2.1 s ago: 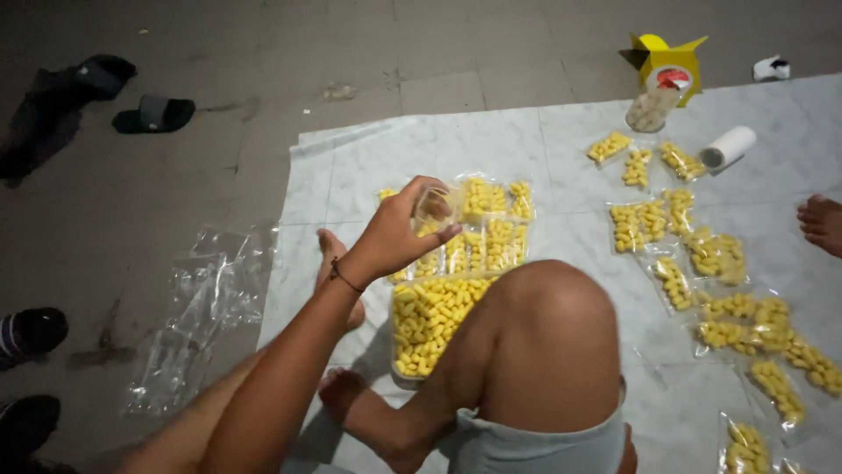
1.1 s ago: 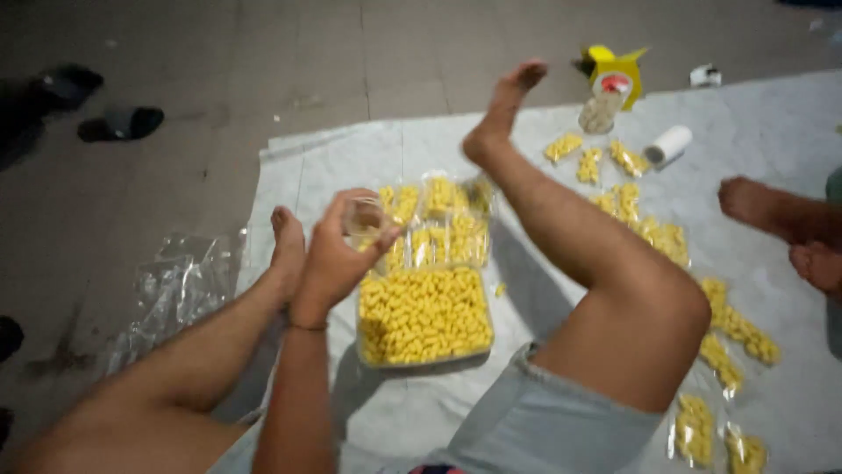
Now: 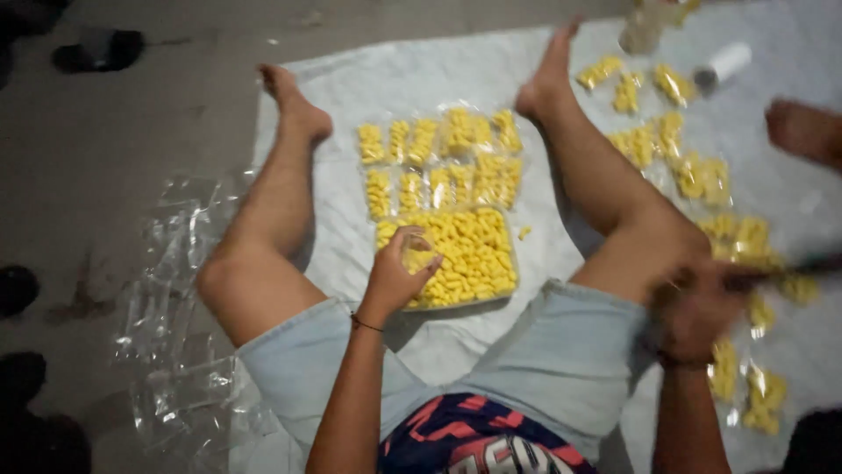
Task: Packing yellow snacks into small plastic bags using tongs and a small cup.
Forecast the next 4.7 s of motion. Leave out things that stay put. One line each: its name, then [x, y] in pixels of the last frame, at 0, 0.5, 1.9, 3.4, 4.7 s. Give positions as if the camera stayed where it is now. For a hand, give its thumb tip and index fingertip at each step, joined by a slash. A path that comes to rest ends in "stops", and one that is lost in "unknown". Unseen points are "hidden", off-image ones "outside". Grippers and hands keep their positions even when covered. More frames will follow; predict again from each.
small clear plastic bag: [417, 255] [407, 255] [389, 264] [405, 273] [417, 264]
metal tongs: [750, 276] [531, 216] [506, 225] [502, 205] [483, 243]
left hand: [436, 260]/[421, 232] [429, 261]/[412, 247] [412, 275]/[397, 268] [423, 279]/[413, 257] [439, 281]/[418, 248]
right hand: [580, 45]/[528, 40] [516, 245]/[531, 243] [502, 258]/[514, 258] [502, 238]/[512, 229] [484, 263]/[486, 244]

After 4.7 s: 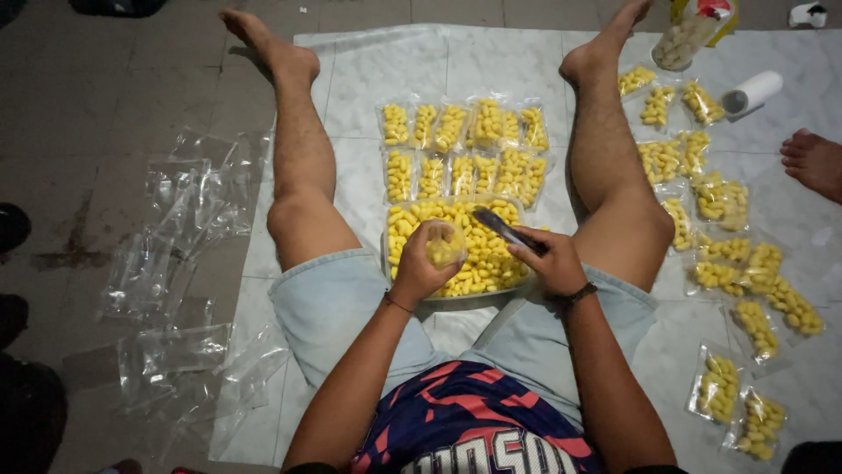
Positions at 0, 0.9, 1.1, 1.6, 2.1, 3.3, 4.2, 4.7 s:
metal tongs: [509, 232] [501, 247] [501, 259] [508, 235] [501, 238] [540, 226] [482, 252] [486, 253]
left hand: [464, 264]/[446, 229] [454, 257]/[437, 218] [454, 256]/[438, 216] [461, 271]/[450, 224] [464, 266]/[439, 213] [464, 256]/[447, 224] [471, 265]/[455, 229] [472, 265]/[457, 232]
right hand: [509, 251]/[512, 233] [510, 263]/[513, 244] [515, 273]/[518, 256] [508, 257]/[512, 231] [501, 262]/[505, 230] [564, 242]/[571, 223] [477, 252]/[493, 239] [481, 253]/[497, 241]

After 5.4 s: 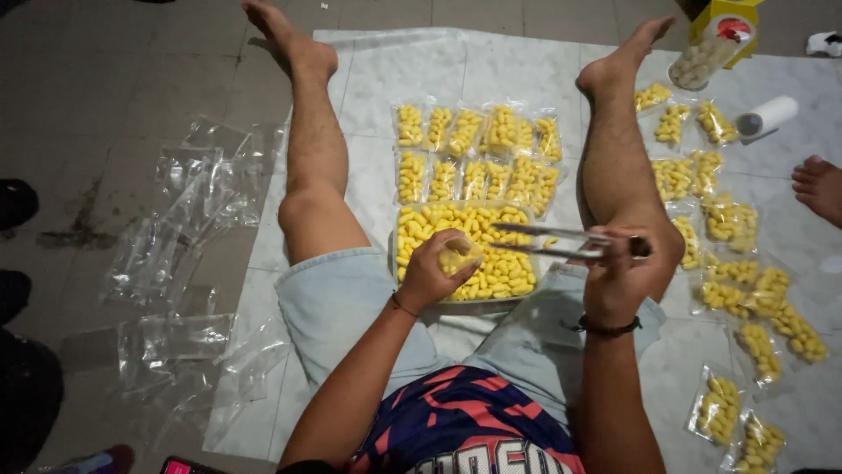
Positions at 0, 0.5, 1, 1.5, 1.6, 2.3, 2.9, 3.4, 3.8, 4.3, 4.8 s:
small clear plastic bag: [457, 257] [442, 250] [436, 246] [439, 245] [440, 244] [437, 245] [452, 253] [455, 251] [436, 246] [449, 250] [450, 250]
metal tongs: [563, 242] [564, 215] [567, 210] [539, 219] [541, 220] [509, 258] [516, 247] [518, 251] [509, 254] [494, 272] [497, 272]
left hand: [479, 267]/[463, 235] [466, 255]/[449, 227] [461, 249]/[442, 225] [463, 251]/[445, 224] [464, 252]/[446, 224] [462, 250]/[442, 222] [472, 258]/[457, 230] [472, 260]/[458, 231] [460, 248]/[441, 224] [468, 255]/[452, 231] [468, 256]/[453, 230]
right hand: [605, 236]/[598, 235] [602, 228]/[569, 220] [598, 230]/[571, 219] [568, 247]/[547, 217] [561, 253]/[543, 225] [522, 275]/[520, 253] [514, 270]/[516, 240] [517, 278]/[521, 240] [512, 277]/[517, 253] [499, 288]/[503, 268] [500, 285]/[500, 268]

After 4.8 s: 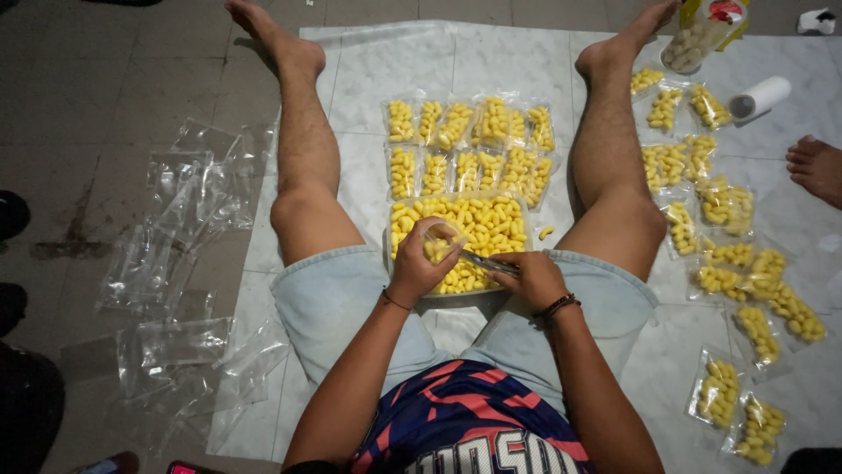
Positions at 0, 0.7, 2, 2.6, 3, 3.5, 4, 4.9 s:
small clear plastic bag: [442, 242] [446, 243] [451, 248] [445, 237] [443, 241] [445, 241] [452, 248] [455, 253]
metal tongs: [491, 263] [502, 250] [479, 241] [519, 249] [517, 260] [521, 254] [504, 239] [486, 248]
left hand: [461, 248]/[444, 222] [464, 250]/[448, 222] [476, 255]/[459, 226] [464, 244]/[445, 214] [457, 250]/[446, 218] [460, 250]/[447, 220] [471, 256]/[456, 223] [478, 262]/[464, 231]
right hand: [495, 276]/[495, 259] [503, 266]/[505, 246] [493, 259]/[507, 245] [519, 266]/[527, 241] [523, 280]/[530, 258] [523, 272]/[526, 251] [518, 264]/[514, 231] [504, 263]/[500, 247]

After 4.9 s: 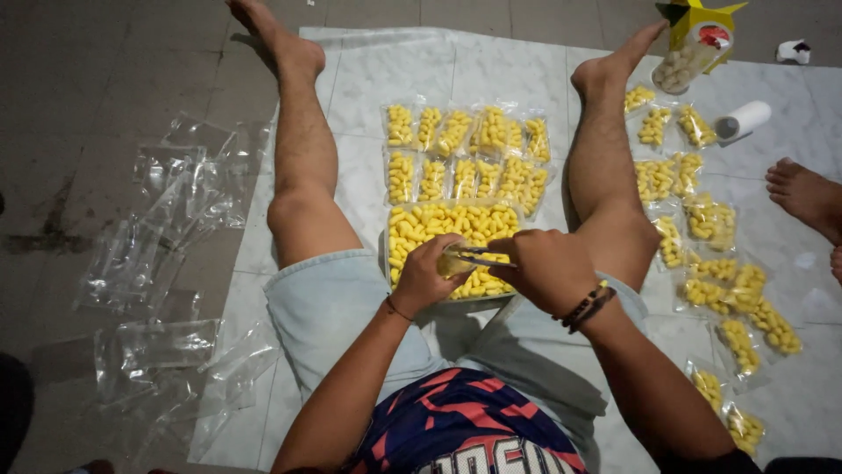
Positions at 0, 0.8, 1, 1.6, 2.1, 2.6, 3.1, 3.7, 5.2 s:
metal tongs: [484, 257] [481, 259] [483, 254] [539, 253] [518, 266] [504, 261] [534, 255] [482, 254] [538, 245]
left hand: [474, 271]/[462, 240] [472, 270]/[460, 241] [473, 266]/[461, 239] [471, 263]/[457, 234] [460, 263]/[449, 231] [460, 261]/[450, 233] [464, 262]/[450, 232] [472, 271]/[458, 236] [466, 266]/[453, 237]
right hand: [501, 272]/[497, 256] [494, 273]/[495, 259] [498, 275]/[499, 252] [547, 279]/[546, 244] [525, 285]/[531, 266] [516, 277]/[518, 261] [540, 276]/[541, 251] [499, 272]/[497, 248] [552, 266]/[543, 238]

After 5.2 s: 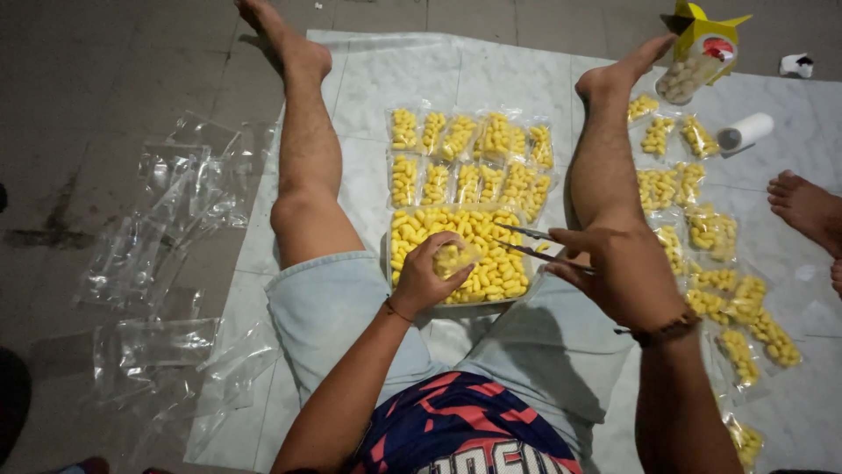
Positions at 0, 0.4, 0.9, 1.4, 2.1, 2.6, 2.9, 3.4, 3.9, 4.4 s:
metal tongs: [543, 246] [520, 277] [506, 283] [515, 276] [537, 262] [495, 251] [488, 258] [496, 251] [488, 258] [510, 213]
left hand: [470, 267]/[457, 238] [466, 270]/[457, 239] [471, 268]/[456, 238] [472, 268]/[457, 238] [473, 271]/[459, 241] [473, 270]/[457, 236] [475, 271]/[459, 242] [475, 266]/[456, 240] [477, 271]/[460, 241] [456, 254]/[455, 231]
right hand: [556, 268]/[548, 239] [539, 292]/[532, 268] [531, 298]/[520, 278] [536, 290]/[526, 270] [557, 281]/[545, 253] [513, 273]/[520, 258] [509, 276]/[516, 270] [525, 271]/[532, 267] [514, 275]/[520, 271] [497, 257]/[510, 218]

